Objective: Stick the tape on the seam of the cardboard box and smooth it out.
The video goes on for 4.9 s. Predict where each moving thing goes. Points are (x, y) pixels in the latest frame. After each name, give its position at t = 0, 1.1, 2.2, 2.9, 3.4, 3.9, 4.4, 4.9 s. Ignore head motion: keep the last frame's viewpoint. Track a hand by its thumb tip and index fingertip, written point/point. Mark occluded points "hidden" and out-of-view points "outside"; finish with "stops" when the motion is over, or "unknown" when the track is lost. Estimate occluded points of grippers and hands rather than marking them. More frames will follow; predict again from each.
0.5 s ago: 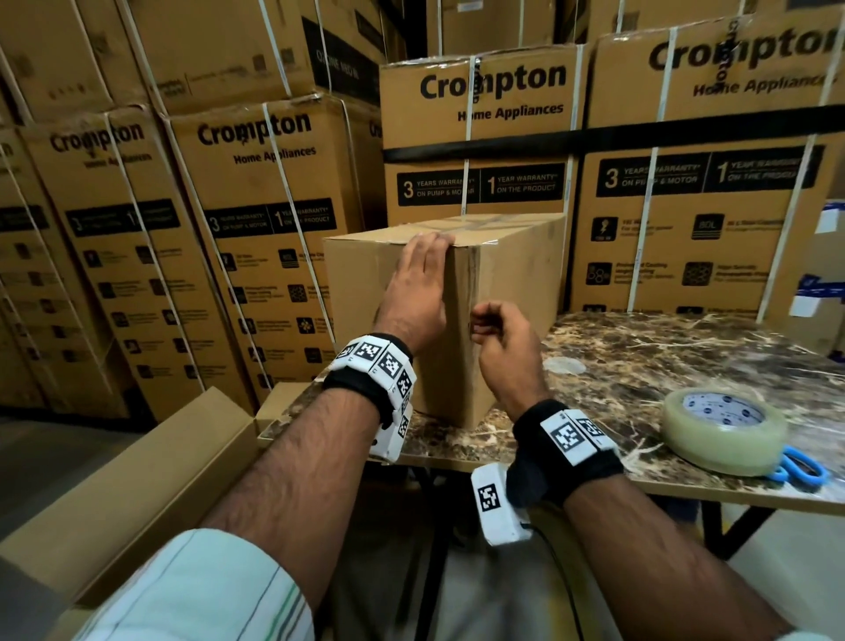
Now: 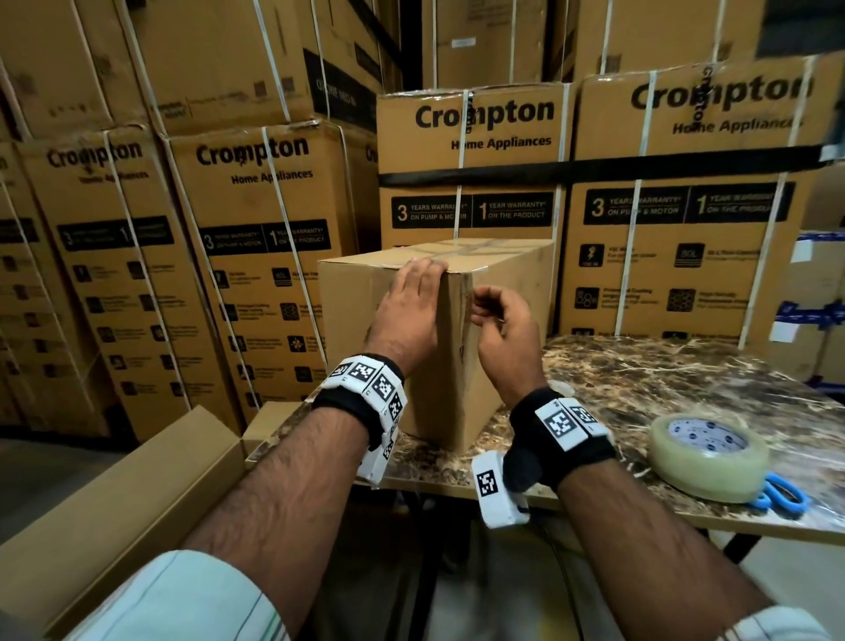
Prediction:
left hand: (436, 313)/(439, 258) (460, 295)/(453, 249) (452, 259)/(453, 256) (427, 275)/(444, 262) (424, 283)/(442, 259) (435, 290)/(444, 260) stops
right hand: (487, 322)/(472, 295) (476, 291)/(466, 260) (474, 276)/(469, 265) (450, 307)/(499, 257) (444, 389)/(511, 336) (479, 410)/(465, 392) (481, 409)/(465, 391) (475, 359)/(467, 336)

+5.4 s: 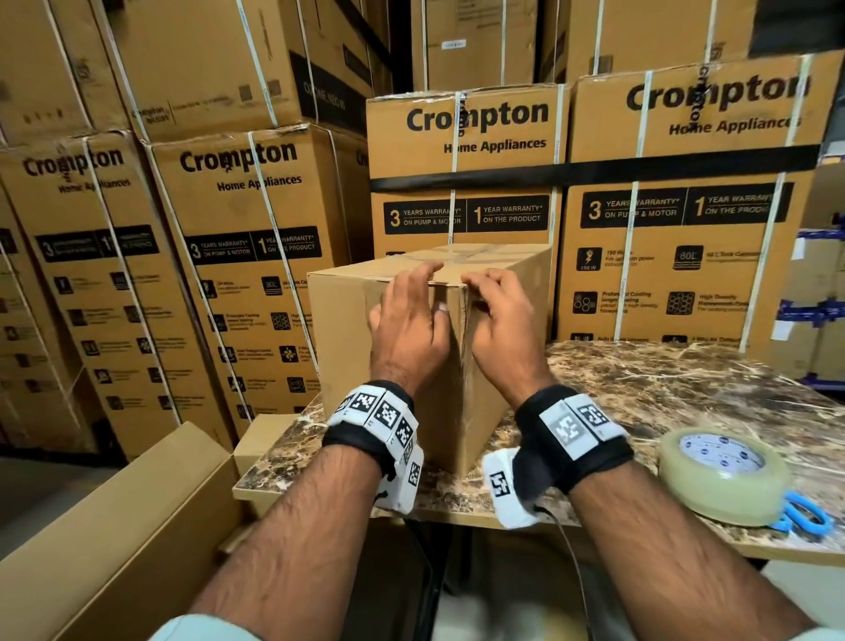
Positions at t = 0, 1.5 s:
left hand: (442, 307)/(437, 263) (445, 290)/(448, 283)

